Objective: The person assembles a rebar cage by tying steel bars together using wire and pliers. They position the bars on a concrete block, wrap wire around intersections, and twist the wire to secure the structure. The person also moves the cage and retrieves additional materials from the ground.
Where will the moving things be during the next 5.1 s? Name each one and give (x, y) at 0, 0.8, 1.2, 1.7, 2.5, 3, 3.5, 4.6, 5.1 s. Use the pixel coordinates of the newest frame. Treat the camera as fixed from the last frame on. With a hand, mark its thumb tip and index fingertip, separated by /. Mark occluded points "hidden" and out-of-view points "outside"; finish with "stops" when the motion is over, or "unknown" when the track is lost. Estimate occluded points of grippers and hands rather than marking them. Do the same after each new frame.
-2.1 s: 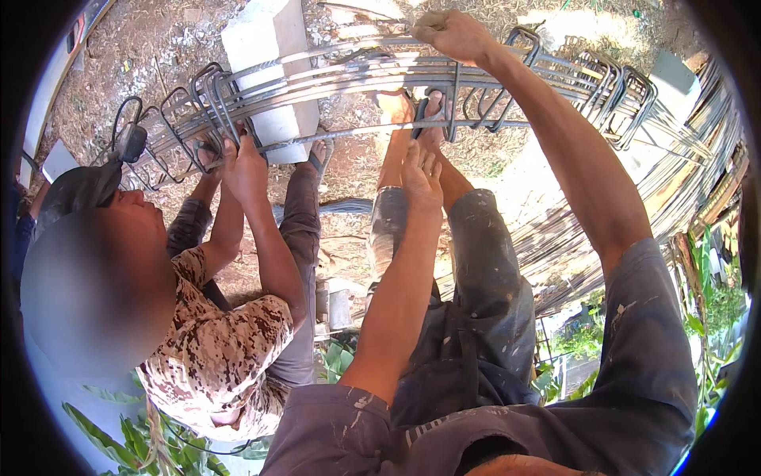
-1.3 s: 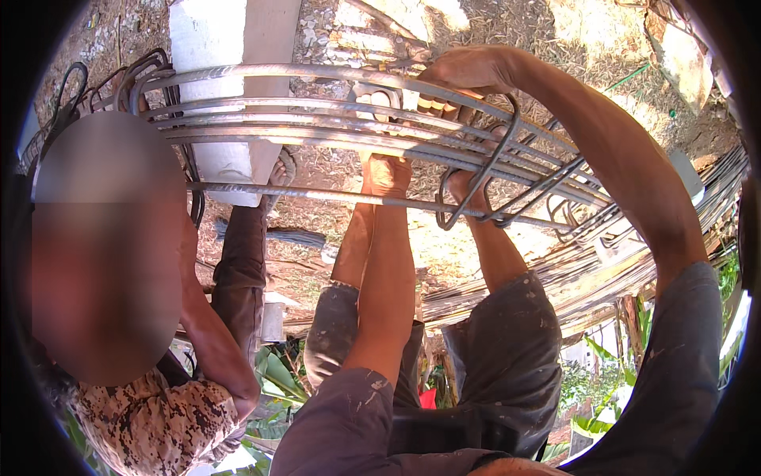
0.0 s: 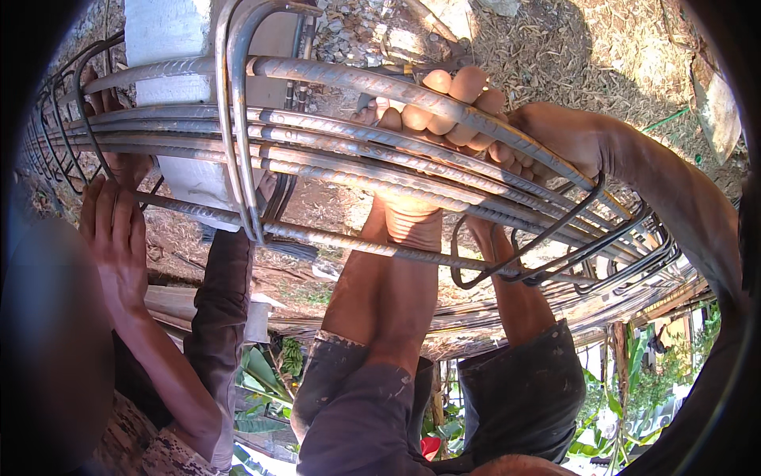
long steel rebar cage: (345, 155) (440, 116) (440, 116) (440, 116) (440, 116) (440, 116) (440, 116) (558, 161) (493, 139)
small bunch of steel stirrups: (662, 284) (662, 284) (662, 284) (662, 284) (665, 289) (649, 260) (654, 259) (646, 270) (646, 270)
left hand: (398, 107)/(478, 69) (350, 235)/(357, 231) (328, 196)/(322, 192) (456, 242)/(461, 218) (541, 230)/(541, 195) (579, 251)/(592, 227) (586, 261)/(599, 236) (652, 224)/(651, 207) (598, 299)/(602, 288)
right hand: (487, 152)/(499, 167) (237, 90)/(297, 85) (324, 124)/(347, 133) (565, 238)/(558, 239) (637, 241)/(658, 245) (626, 254)/(640, 251) (637, 263)/(650, 264) (612, 267)/(606, 266) (600, 249)/(591, 240)

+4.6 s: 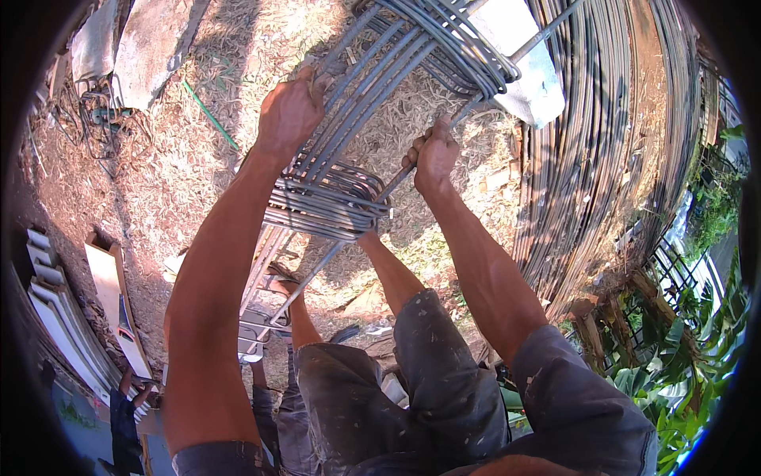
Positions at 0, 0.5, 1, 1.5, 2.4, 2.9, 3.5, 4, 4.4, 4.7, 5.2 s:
long steel rebar cage: (327, 149) (262, 251) (260, 253) (280, 196) stops
large bunch of steel stirrups: (327, 200) (327, 200) (309, 186) (311, 187) (318, 178) (314, 184) (380, 118) (357, 116) (349, 115) (362, 100) (410, 67)
left hand: (323, 75)/(311, 72) (327, 264)/(315, 257) (297, 271)/(302, 263) (318, 211)/(324, 206) (267, 287)/(269, 286) (323, 204)/(328, 200) (284, 250)/(287, 248) (320, 223)/(319, 226) (316, 214)/(301, 223) (364, 139)/(368, 139) (340, 176)/(344, 182)
right hand: (447, 111)/(429, 131) (462, 92)/(448, 102) (344, 169)/(358, 138) (333, 203)/(342, 140) (327, 215)/(348, 162) (329, 209)/(333, 191) (381, 139)/(389, 125) (374, 151)/(380, 139) (365, 146)/(371, 135) (380, 136)/(380, 127) (412, 109)/(418, 109)

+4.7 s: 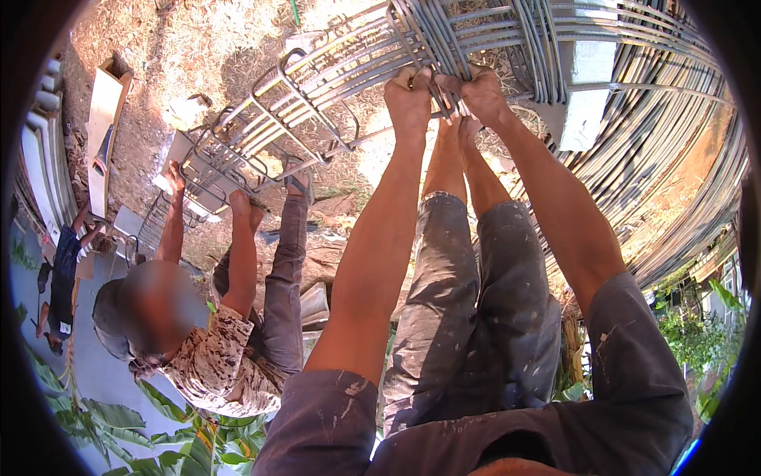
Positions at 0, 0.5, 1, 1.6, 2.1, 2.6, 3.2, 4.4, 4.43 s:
large bunch of steel stirrups: (438, 45) (493, 46) (513, 46) (511, 36) (511, 31) (519, 43) (530, 45) (572, 47) (571, 46)
left hand: (422, 75)/(423, 76) (385, 92)/(384, 99) (444, 79)/(439, 78) (458, 72)/(453, 78) (497, 55)/(484, 52) (506, 64)/(507, 71) (508, 68)/(506, 72) (506, 120)/(505, 113) (503, 113)/(502, 104)
right hand: (436, 80)/(439, 72) (474, 76)/(477, 77) (485, 73)/(488, 78) (490, 63)/(496, 65) (510, 61)/(539, 47) (521, 78)/(512, 68) (537, 67)/(514, 59) (562, 90)/(561, 88) (562, 91)/(562, 90)

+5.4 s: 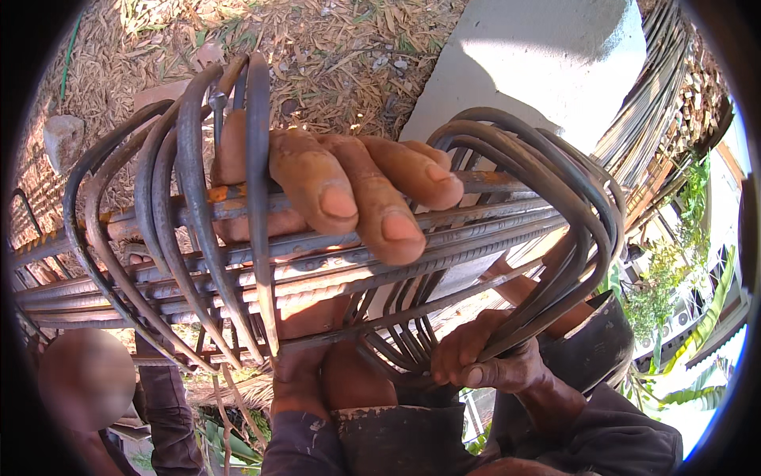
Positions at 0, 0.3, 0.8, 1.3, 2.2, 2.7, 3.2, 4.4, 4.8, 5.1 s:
long steel rebar cage: (309, 256) (323, 330) (416, 269) (369, 194) (284, 203) (283, 184) (430, 192) (361, 152) stops
large bunch of steel stirrups: (511, 238) (552, 296) (583, 244) (580, 213) (514, 184) (504, 205) (509, 210) (498, 176) (488, 181) (530, 203)
left hand: (256, 192)/(341, 205) (244, 265)/(347, 349) (314, 191)/(372, 154) (301, 189)/(308, 170) (369, 260)/(368, 255) (344, 259)/(334, 266) (456, 272)/(451, 267) (498, 212)/(488, 220) (477, 207)/(463, 218) (490, 227)/(476, 221)
right hand: (468, 378)/(469, 359) (485, 413)/(490, 396) (602, 267)/(594, 268) (570, 227)/(564, 219) (529, 207)/(518, 214) (512, 232)/(508, 239) (560, 184)/(559, 164) (501, 233)/(495, 202) (492, 219)/(479, 203) (532, 206)/(523, 202)

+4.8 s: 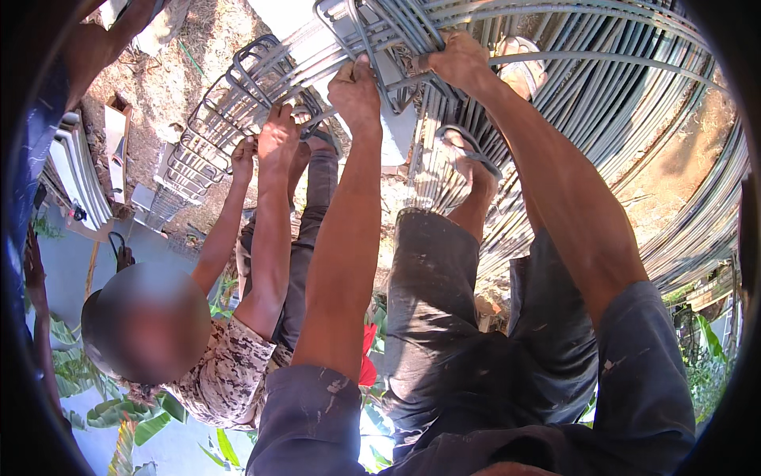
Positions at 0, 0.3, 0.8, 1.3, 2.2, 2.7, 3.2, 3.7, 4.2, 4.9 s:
long steel rebar cage: (315, 59) (315, 59) (315, 59) (315, 59) (315, 59) (315, 59) (315, 59) outside outside (504, 4)
large bunch of steel stirrups: (410, 36) (507, 42) (561, 19) (552, 18) (652, 41) (668, 41) (683, 41) (691, 56) hidden hidden
left hand: (363, 61)/(369, 71) (395, 70)/(380, 69) (446, 54)/(435, 54) (462, 43)/(454, 46) (500, 43)/(477, 45) (511, 61)/(499, 49) (533, 58)/(519, 49) (543, 84)/(533, 75) (553, 90)/(535, 75) (553, 89)/(535, 72)
right hand: (418, 64)/(433, 56) (487, 42)/(504, 44) (545, 34)/(563, 36) (540, 41)/(551, 41) (645, 32)/(654, 42) (673, 43)/(675, 45) unknown

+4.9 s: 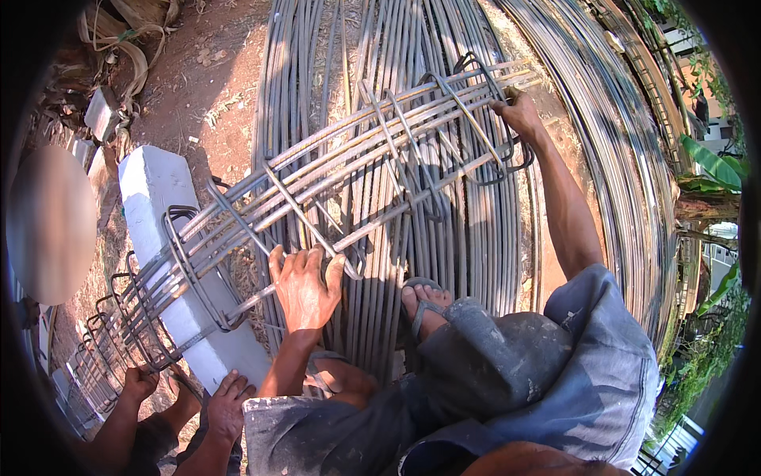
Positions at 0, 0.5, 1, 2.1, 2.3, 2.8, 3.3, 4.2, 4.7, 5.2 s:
long steel rebar cage: (285, 202) (247, 224) (216, 257) (180, 280) (180, 280) (180, 280) (180, 280) (180, 280) (164, 292) (165, 283)
rectangular steel stirrup: (497, 117) (578, 109) (567, 212) (559, 228) (559, 228) (559, 228) (559, 228) (559, 228) hidden hidden
left hand: (340, 258)/(320, 252) (342, 264)/(320, 254) (295, 263)/(276, 253) (233, 253)/(222, 246) (235, 251)/(226, 246) (236, 250)/(238, 254) (249, 250)/(249, 264) (240, 252)/(245, 273) (262, 257)/(262, 281) (256, 256)/(261, 273)
right hand: (491, 101)/(500, 99) (580, 101)/(584, 103) (589, 156)/(593, 150) (319, 201)/(333, 197) (297, 216)/(302, 215) (276, 205)/(276, 209) (283, 193)/(282, 197) (276, 225)/(289, 233) (299, 135)/(305, 127) (297, 136)/(304, 128)

